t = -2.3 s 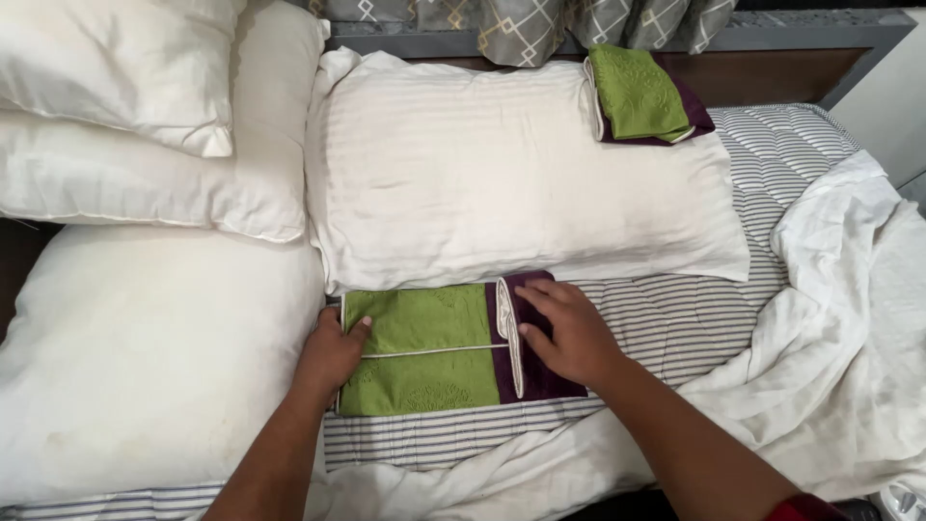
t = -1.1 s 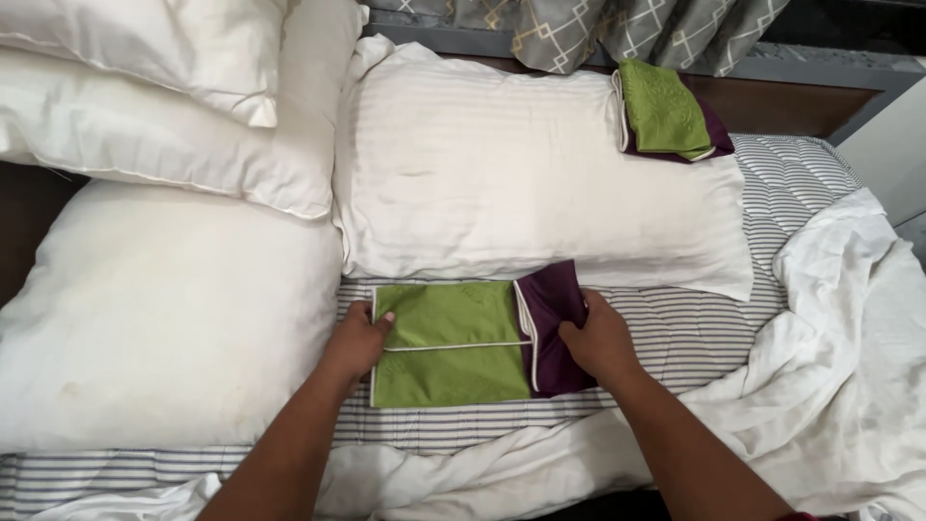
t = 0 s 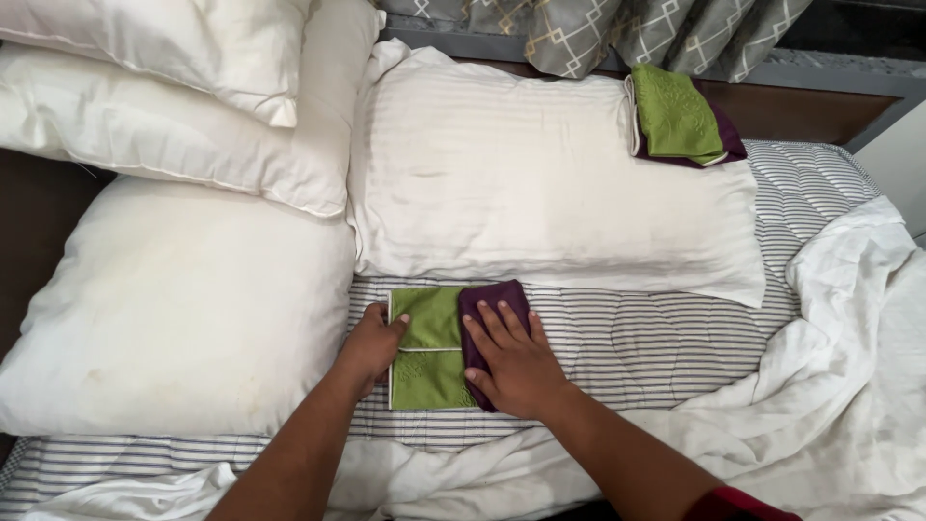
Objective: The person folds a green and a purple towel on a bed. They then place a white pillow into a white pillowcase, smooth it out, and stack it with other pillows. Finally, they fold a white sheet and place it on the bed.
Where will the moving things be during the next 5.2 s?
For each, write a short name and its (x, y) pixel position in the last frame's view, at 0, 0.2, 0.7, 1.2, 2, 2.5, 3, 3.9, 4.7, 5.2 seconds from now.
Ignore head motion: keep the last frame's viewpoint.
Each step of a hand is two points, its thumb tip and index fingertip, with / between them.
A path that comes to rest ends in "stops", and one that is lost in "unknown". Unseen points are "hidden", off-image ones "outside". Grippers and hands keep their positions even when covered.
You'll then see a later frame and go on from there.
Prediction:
green and purple towel: (456, 347) (456, 343) (459, 341) (459, 343) (488, 343) (485, 338) (480, 342) (495, 344) (484, 356) (480, 363)
left hand: (407, 315)/(398, 312) (403, 314)/(398, 314) (401, 315)/(399, 313) (401, 314)/(400, 315) (457, 319)/(459, 293) (465, 324)/(463, 306) (457, 323)/(463, 302) (501, 378)/(512, 332) (478, 366)/(489, 318) (468, 361)/(442, 303)
right hand: (466, 374)/(466, 318) (464, 362)/(473, 308) (465, 363)/(473, 308) (471, 361)/(478, 306) (515, 336)/(517, 309) (505, 319)/(526, 287) (476, 320)/(474, 316) (511, 312)/(527, 290) (473, 355)/(479, 307) (472, 359)/(476, 308)

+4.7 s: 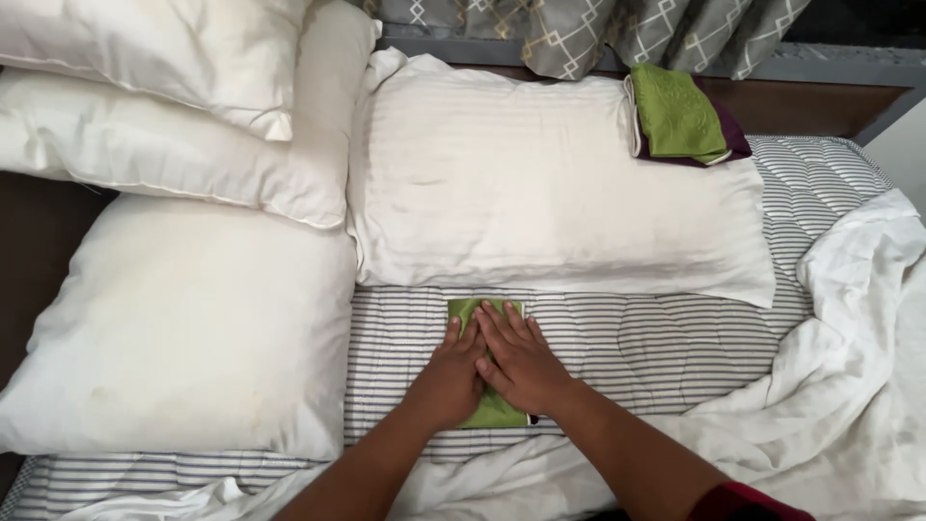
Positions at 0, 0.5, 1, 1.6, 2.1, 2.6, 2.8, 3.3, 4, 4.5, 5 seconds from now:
green and purple towel: (488, 362) (482, 369) (473, 341) (570, 235) (726, 84) (671, 89) (681, 86) stops
left hand: (484, 371)/(492, 323) (473, 367)/(445, 310) (467, 340)/(462, 327) (456, 296)/(483, 299) (462, 317)/(478, 330) (463, 317)/(478, 329) (466, 317)/(481, 328) (466, 307)/(481, 320) (311, 239)/(300, 230) (287, 251)/(278, 241) (380, 264)/(387, 265)
right hand: (478, 360)/(482, 312) (477, 364)/(480, 313) (471, 351)/(511, 283) (591, 267)/(584, 237) (751, 112)/(738, 100) (691, 114)/(684, 109) (700, 111)/(702, 108) (715, 134)/(758, 120) (548, 365)/(543, 352) (545, 373)/(539, 368) (541, 340)/(534, 333)

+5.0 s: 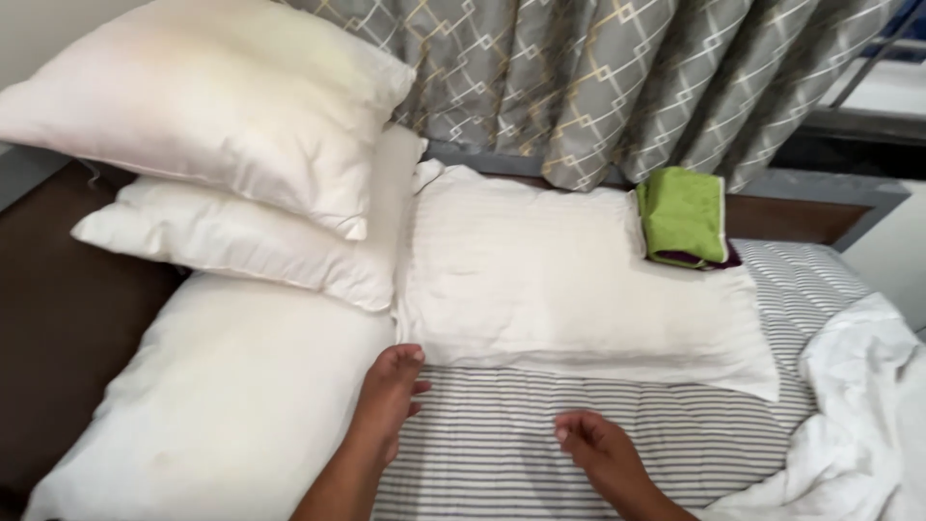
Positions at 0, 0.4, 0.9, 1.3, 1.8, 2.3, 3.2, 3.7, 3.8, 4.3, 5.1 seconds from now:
green and purple towel: (684, 216) (684, 216) (668, 213) (672, 206) (498, 287) (190, 315) (169, 316) (186, 312) stops
green and purple towel: (677, 234) (677, 234) (652, 226) (650, 224) (435, 298) (178, 342) (173, 326) (191, 326) stops
off-white pillow: (579, 282) (579, 282) (579, 282) (579, 282) (579, 282) (579, 282) (579, 282) (579, 282) (579, 282) (574, 253) (603, 275)
white striped pillowcase: (579, 282) (579, 282) (579, 282) (579, 282) (579, 282) (579, 282) (579, 282) (579, 282) (579, 282) (574, 253) (603, 275)
left hand: (419, 353)/(423, 354) (419, 358)/(426, 362) (424, 366)/(433, 370) (432, 366)/(440, 372) (397, 335)/(438, 321) (97, 349)/(78, 328) (227, 321)/(186, 291) (411, 369)/(399, 344) (407, 369)/(386, 343) (405, 351)/(385, 326) (410, 347)/(421, 316)
right hand: (563, 435)/(555, 428) (704, 266)/(726, 261) (667, 233)/(719, 234) (679, 232)/(682, 224) (530, 308)/(517, 282) (240, 316)/(238, 268) (282, 410)/(251, 355) (618, 359)/(625, 346) (651, 348)/(672, 345) (657, 351)/(649, 362) (716, 375)/(697, 360)

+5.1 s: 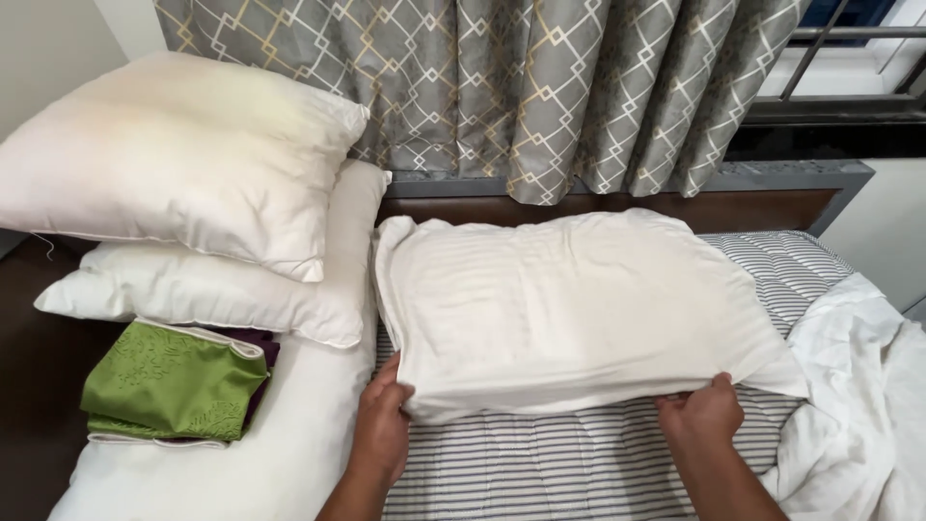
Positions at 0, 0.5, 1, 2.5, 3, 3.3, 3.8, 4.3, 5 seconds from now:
off-white pillow: (572, 314) (557, 338) (542, 349) (543, 350) (542, 352) (536, 350) (542, 343) (537, 353) (547, 372)
white striped pillowcase: (572, 314) (557, 338) (542, 349) (546, 350) (545, 352) (538, 349) (550, 342) (530, 357) (605, 336)
left hand: (406, 389)/(414, 354) (380, 425)/(382, 427) (411, 429)/(410, 413) (450, 455)/(451, 455) (409, 429)/(390, 421) (419, 431)/(426, 427) (412, 423)/(412, 431) (444, 445)/(437, 435) (473, 505)/(437, 493)
right hand: (722, 376)/(701, 361) (662, 392)/(681, 401) (564, 402)/(625, 417) (454, 491)/(451, 489) (472, 465)/(461, 476) (468, 470)/(466, 481) (567, 405)/(557, 409) (519, 410)/(542, 377) (607, 358)/(604, 368)

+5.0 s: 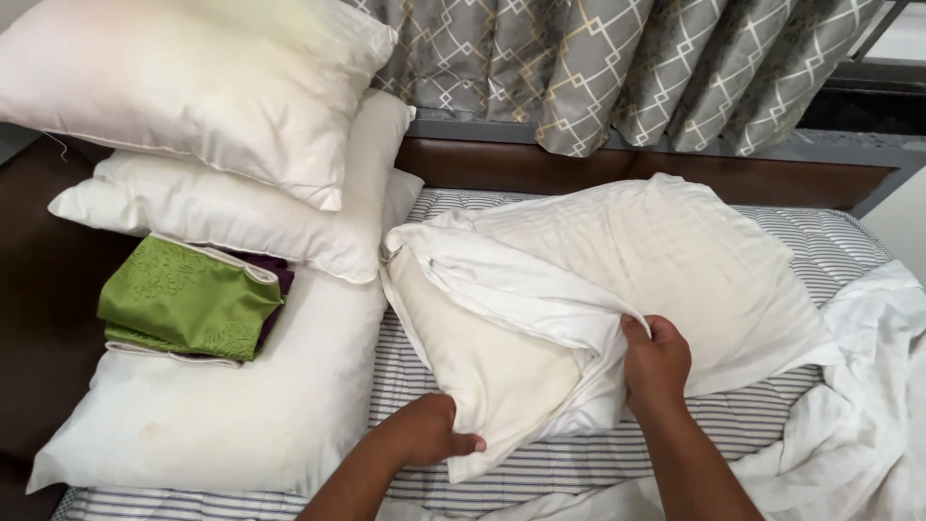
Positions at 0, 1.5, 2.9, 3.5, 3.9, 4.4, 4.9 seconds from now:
off-white pillow: (579, 321) (582, 335) (605, 355) (586, 353) (578, 355) (584, 339) (517, 315)
white striped pillowcase: (644, 289) (654, 277) (647, 296) (634, 305) (637, 303) (671, 286) (627, 286)
left hand: (480, 446)/(444, 432) (486, 405)/(459, 414) (502, 414)/(490, 408) (425, 305)/(434, 294) (451, 341)/(435, 284) (432, 307)/(442, 271) (374, 246)/(345, 203)
right hand: (628, 317)/(624, 326) (611, 329)/(629, 268) (513, 349)/(525, 365) (459, 403)/(459, 406) (488, 374)/(490, 336) (593, 305)/(606, 304) (556, 340)/(545, 312)

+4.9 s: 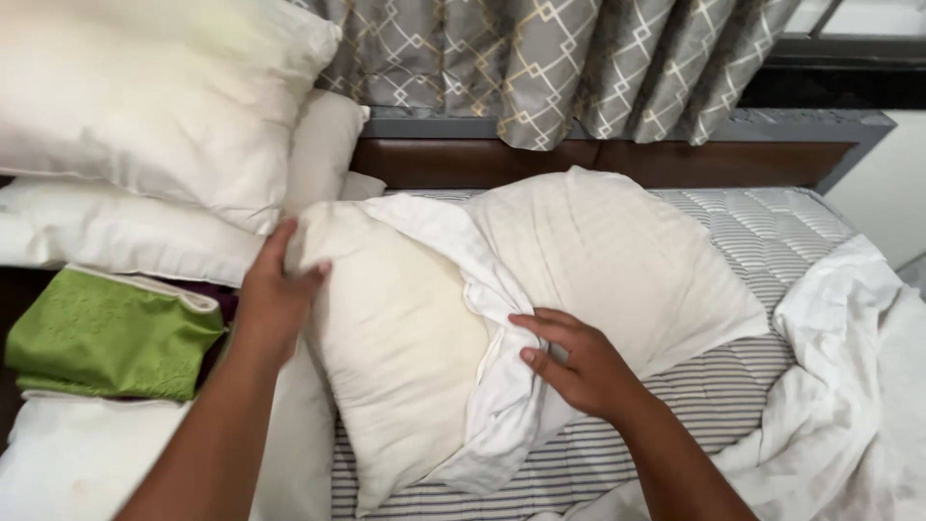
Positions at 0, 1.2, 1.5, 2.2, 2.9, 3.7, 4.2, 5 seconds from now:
off-white pillow: (485, 326) (476, 328) (480, 327) (477, 354) (476, 372) (459, 360) (445, 358) (425, 361)
white striped pillowcase: (593, 289) (577, 302) (588, 300) (643, 355) (613, 365) (603, 339) (637, 340) hidden
left hand: (327, 264)/(292, 220) (394, 365)/(378, 350) (387, 361)/(373, 353) (322, 348)/(319, 351) (293, 312)/(306, 323) (331, 367)/(317, 334) (266, 370)/(251, 324) (238, 347)/(213, 329)
right hand: (524, 351)/(512, 322) (692, 252)/(754, 251) (731, 287)/(740, 297) (908, 304)/(904, 325) (694, 264)/(701, 248) (564, 216)/(566, 212) (724, 221)/(710, 235) unknown

